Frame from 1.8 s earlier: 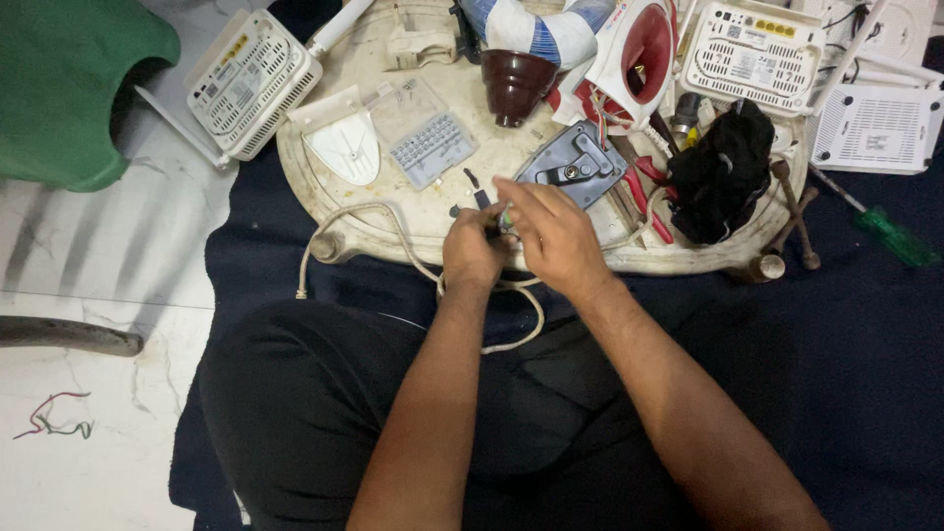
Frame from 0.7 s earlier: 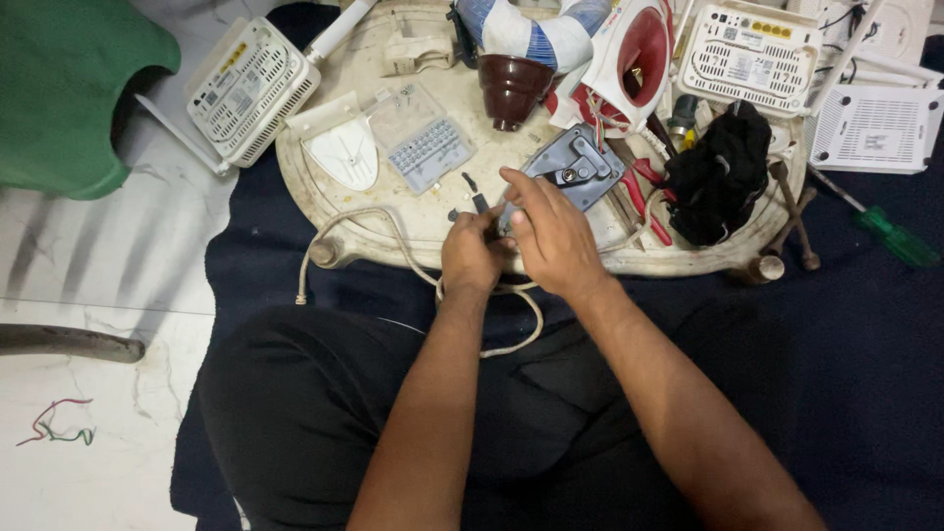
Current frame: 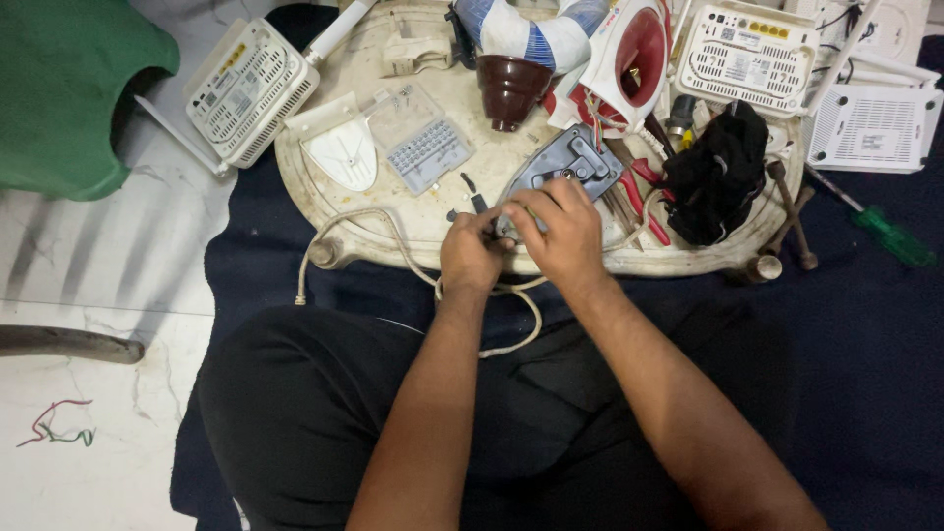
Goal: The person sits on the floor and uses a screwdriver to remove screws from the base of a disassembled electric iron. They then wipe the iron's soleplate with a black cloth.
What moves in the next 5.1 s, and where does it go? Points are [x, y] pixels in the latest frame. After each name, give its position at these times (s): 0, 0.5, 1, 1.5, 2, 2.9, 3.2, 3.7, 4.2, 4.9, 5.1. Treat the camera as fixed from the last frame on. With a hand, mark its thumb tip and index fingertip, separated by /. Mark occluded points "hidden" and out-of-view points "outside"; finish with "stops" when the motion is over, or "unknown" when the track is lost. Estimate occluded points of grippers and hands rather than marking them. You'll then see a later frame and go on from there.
small lime-green and grey screwdriver: hidden [523, 199] [510, 216] [512, 208] [513, 212] [517, 208] [513, 207] [514, 203] [510, 208] [538, 216] [533, 221]
right hand: [508, 206]/[513, 190] [519, 206]/[522, 171] [520, 201]/[511, 182] [504, 219]/[512, 195] [521, 200]/[510, 166] [518, 203]/[515, 181] [517, 206]/[513, 169] [510, 212]/[511, 173] [497, 216]/[511, 192] [520, 205]/[521, 169] [526, 226]/[509, 196]

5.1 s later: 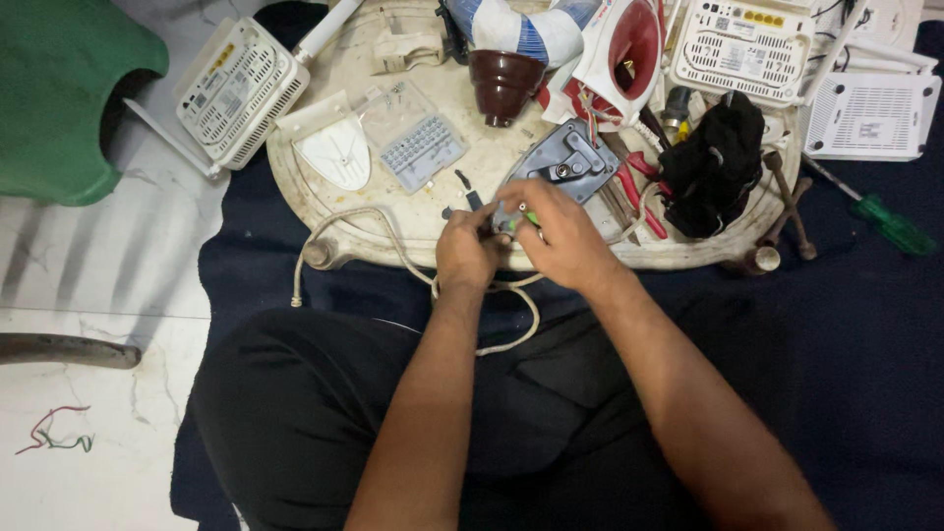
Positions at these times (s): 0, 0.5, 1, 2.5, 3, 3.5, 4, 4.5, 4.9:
small lime-green and grey screwdriver: [529, 217] [507, 227] hidden hidden hidden hidden hidden hidden [513, 204]
right hand: [522, 221]/[505, 192] [528, 237]/[524, 230] [515, 246]/[527, 235] [518, 247]/[519, 239] [516, 244]/[520, 217] [523, 240]/[528, 234] [511, 248]/[514, 242] [510, 226]/[531, 216] [496, 207]/[498, 199]

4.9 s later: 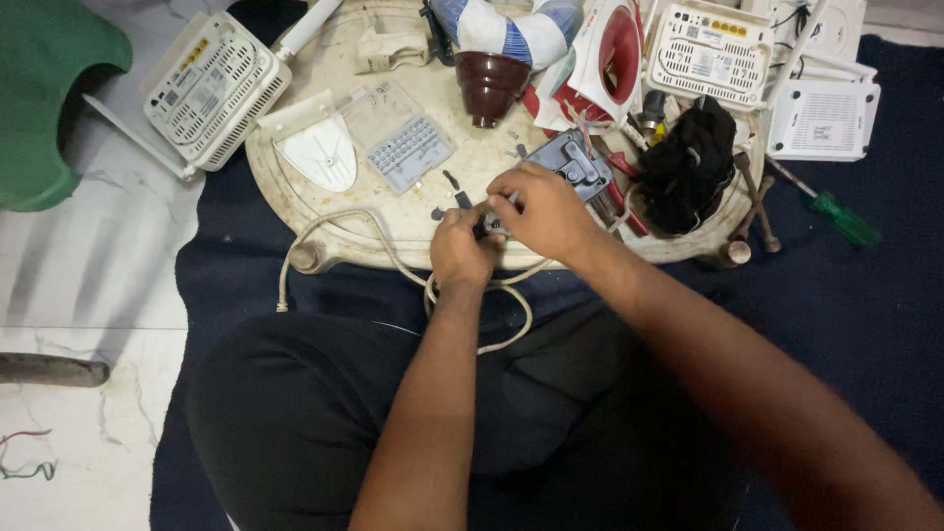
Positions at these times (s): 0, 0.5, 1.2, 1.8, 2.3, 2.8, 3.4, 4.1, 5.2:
small lime-green and grey screwdriver: [510, 201] [545, 231] [598, 215] [597, 189] [547, 210] [539, 213] [534, 208] [544, 202] [545, 199]
grey iron soleplate base: [565, 168] [548, 180] [545, 184] [547, 187] [553, 183] stops
left hand: [502, 241]/[489, 206] [493, 244]/[486, 206] [471, 234]/[479, 223] [516, 246]/[496, 202] stops
right hand: [494, 203]/[495, 196] [530, 234]/[533, 217] [600, 186]/[599, 161] [618, 161]/[588, 160] [525, 212]/[530, 210] [515, 217]/[526, 211] [510, 213]/[526, 206] [520, 206]/[534, 203] [522, 200]/[533, 200]

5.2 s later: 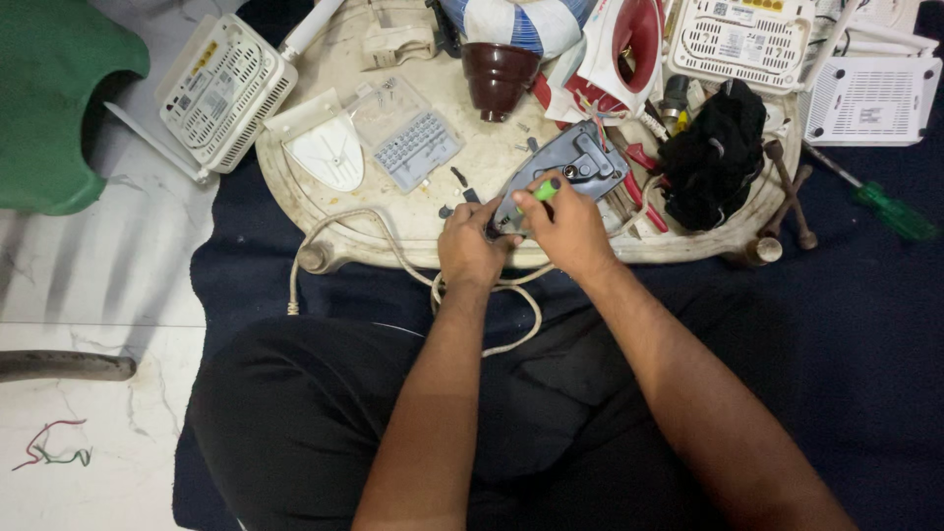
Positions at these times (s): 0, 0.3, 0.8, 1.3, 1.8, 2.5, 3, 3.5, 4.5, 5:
small lime-green and grey screwdriver: [543, 192] [525, 203] [499, 222] hidden hidden hidden hidden [558, 223] [531, 231] [524, 228]
left hand: [519, 244]/[498, 200] [515, 243]/[500, 200] [504, 237]/[497, 204] [505, 244]/[497, 204] [502, 243]/[498, 201] [489, 235]/[497, 201] [505, 244]/[489, 200] [512, 241]/[492, 196] stops
right hand: [517, 194]/[531, 193] [504, 209]/[520, 202] [501, 227]/[510, 209] [510, 214]/[533, 216] [521, 237]/[532, 231] [512, 231]/[517, 227] [515, 224]/[527, 242] [544, 226]/[548, 209] [523, 237]/[527, 216] [520, 237]/[527, 219]

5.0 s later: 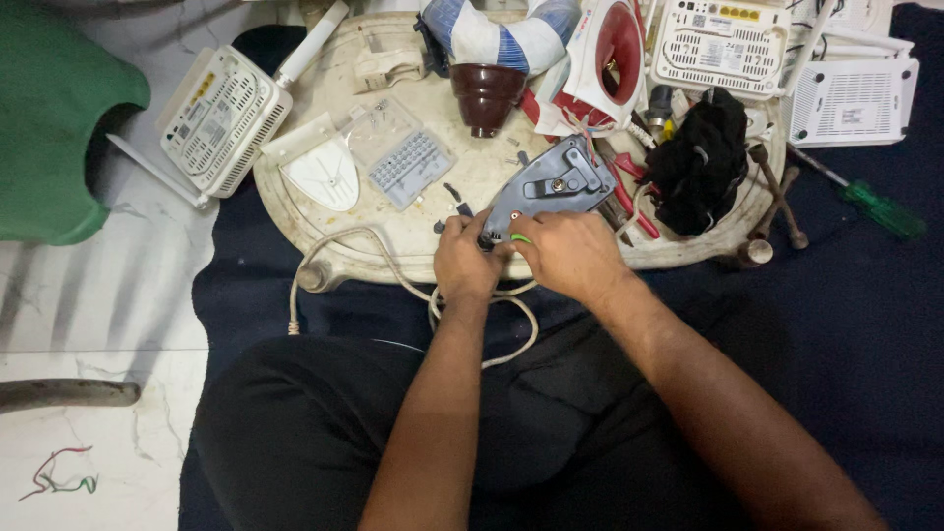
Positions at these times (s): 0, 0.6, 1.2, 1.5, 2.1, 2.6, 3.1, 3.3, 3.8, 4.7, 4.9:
small lime-green and grey screwdriver: [519, 239] hidden hidden hidden hidden hidden hidden hidden hidden [571, 230] [557, 228]
left hand: [514, 248]/[487, 212] [493, 246]/[483, 242] [521, 259]/[491, 224] [518, 257]/[489, 227] [501, 252]/[496, 218] [501, 259]/[492, 235] [502, 249]/[495, 244] [507, 251]/[498, 242] [501, 248]/[500, 219] [528, 253]/[496, 206] [529, 252]/[500, 206]
right hand: [516, 248]/[522, 229] [488, 246]/[491, 244] [515, 249]/[514, 221] [508, 246]/[515, 225] [525, 260]/[530, 261] [516, 248]/[525, 239] [512, 260]/[518, 250] [510, 257]/[514, 245] [512, 245]/[521, 240] [554, 235]/[563, 216] [543, 233]/[547, 217]

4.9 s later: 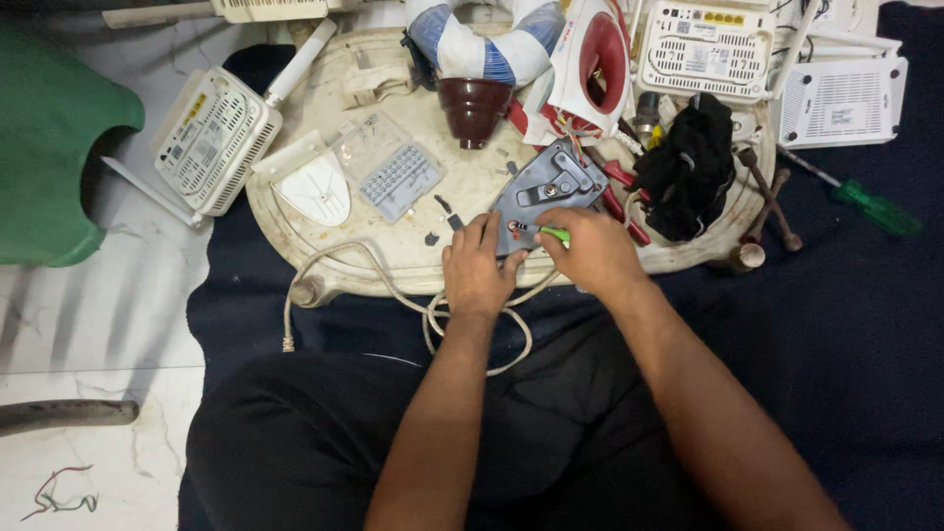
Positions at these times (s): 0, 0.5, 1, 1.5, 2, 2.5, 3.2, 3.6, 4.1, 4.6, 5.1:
small lime-green and grey screwdriver: [552, 233] [572, 226] [607, 210] [598, 211] [588, 195] [582, 195] stops
left hand: [526, 257]/[495, 212] [530, 250]/[517, 215] [515, 238]/[516, 230] [477, 220]/[473, 210] [538, 206]/[533, 184] [548, 199]/[546, 185] [556, 196]/[555, 185] [554, 198]/[553, 188] [547, 201]/[550, 189] stops
right hand: [537, 239]/[541, 222] [551, 228]/[556, 215] [581, 204]/[590, 193] [576, 208]/[582, 196] [584, 198]/[587, 180] [569, 196]/[580, 182] [559, 193]/[576, 185] stops

